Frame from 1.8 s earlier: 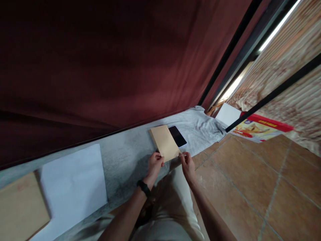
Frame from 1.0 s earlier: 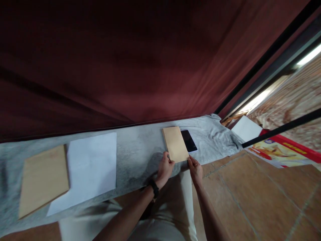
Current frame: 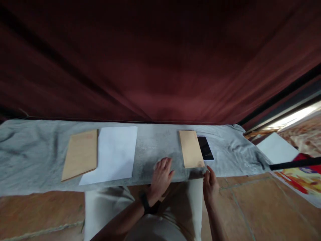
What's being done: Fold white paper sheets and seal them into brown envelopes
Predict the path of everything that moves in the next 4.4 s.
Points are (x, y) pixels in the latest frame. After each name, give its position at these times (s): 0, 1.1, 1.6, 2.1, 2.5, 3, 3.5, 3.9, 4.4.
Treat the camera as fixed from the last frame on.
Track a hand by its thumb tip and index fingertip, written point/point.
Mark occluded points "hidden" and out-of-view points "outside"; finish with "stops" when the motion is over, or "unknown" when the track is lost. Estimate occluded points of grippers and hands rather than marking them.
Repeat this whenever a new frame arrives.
white paper sheet: (115, 153) (115, 152) (135, 155) (157, 153) (155, 152) stops
left hand: (171, 171)/(171, 161) (123, 175)/(120, 181) (148, 180)/(154, 172) (159, 183)/(159, 173) (151, 180)/(153, 170) (158, 156)/(155, 146) (155, 160)/(154, 149) (158, 170)/(156, 158) (160, 175)/(160, 162)
right hand: (206, 172)/(205, 166) (160, 168)/(156, 164) (165, 158)/(159, 157) (171, 158)/(169, 157) (171, 158)/(173, 150) (160, 156)/(159, 147) (163, 158)/(167, 149) (165, 164)/(171, 154) (166, 167)/(169, 156)

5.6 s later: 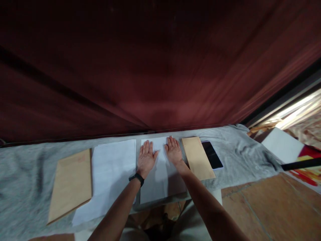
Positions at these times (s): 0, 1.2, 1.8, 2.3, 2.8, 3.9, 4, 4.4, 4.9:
white paper sheet: (161, 167) (161, 167) (161, 167) (161, 181) (159, 170) (161, 163) stops
left hand: (157, 151)/(152, 143) (163, 198)/(168, 185) (160, 197)/(167, 187) (142, 208)/(148, 204) (141, 174)/(138, 180) (145, 160)/(143, 160) (145, 158)/(143, 158) stops
right hand: (166, 145)/(168, 138) (174, 196)/(173, 182) (176, 195)/(170, 184) (184, 197)/(179, 195) (181, 174)/(181, 176) (179, 165)/(181, 159) (178, 163)/(180, 158) (177, 159)/(179, 159) (172, 164)/(174, 156)

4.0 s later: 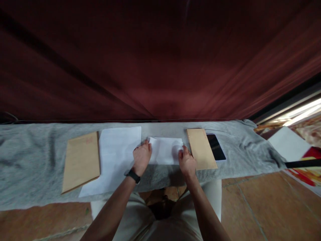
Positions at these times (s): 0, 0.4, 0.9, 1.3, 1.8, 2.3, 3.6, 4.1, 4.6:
white paper sheet: (166, 151) (166, 150) (166, 151) (166, 151) (165, 150) (165, 151) (167, 152) (167, 153) (167, 159)
left hand: (150, 145)/(147, 145) (149, 144)/(147, 143) (150, 144)/(149, 144) (150, 144)/(148, 143) (167, 155)/(165, 146) (163, 158)/(164, 148) (161, 162)/(160, 151) (155, 167)/(151, 156) (159, 170)/(156, 160)
right hand: (181, 152)/(183, 148) (181, 149)/(182, 148) (176, 152)/(178, 145) (168, 156)/(171, 146) (170, 156)/(171, 146) (164, 150)/(164, 142) (172, 140)/(173, 136) (182, 148)/(180, 153) (179, 165)/(176, 156)

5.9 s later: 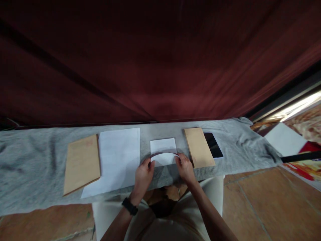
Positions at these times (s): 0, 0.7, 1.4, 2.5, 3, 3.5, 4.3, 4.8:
left hand: (153, 162)/(153, 164) (152, 147)/(150, 148) (153, 146)/(149, 147) (163, 154)/(162, 146) (159, 156)/(157, 146) (158, 157)/(155, 146) unknown
right hand: (176, 158)/(175, 157) (173, 144)/(174, 145) (175, 144)/(175, 142) (166, 153)/(167, 144) (173, 153)/(175, 144) (166, 161)/(170, 149) (166, 160)/(166, 149) (170, 152)/(168, 155)

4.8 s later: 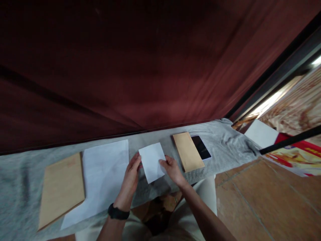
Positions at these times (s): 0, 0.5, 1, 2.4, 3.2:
white paper sheet: (153, 162) (157, 169) stops
left hand: (140, 157)/(141, 155) (147, 167)/(146, 168) (146, 168)/(146, 171) (153, 174)/(146, 163) (154, 191)/(149, 178)
right hand: (160, 160)/(158, 164) (164, 157)/(161, 154) (158, 171)/(158, 161) (158, 180)/(160, 167) (146, 175)/(144, 167)

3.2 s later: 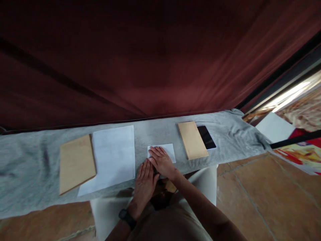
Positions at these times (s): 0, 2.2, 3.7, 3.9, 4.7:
brown envelope with red print: (77, 163) hidden (140, 157) (150, 154) (147, 169)
right hand: (150, 159)/(148, 152) (156, 154)/(154, 148) (160, 160)/(157, 157) (162, 159)/(159, 157) (161, 173)/(159, 168)

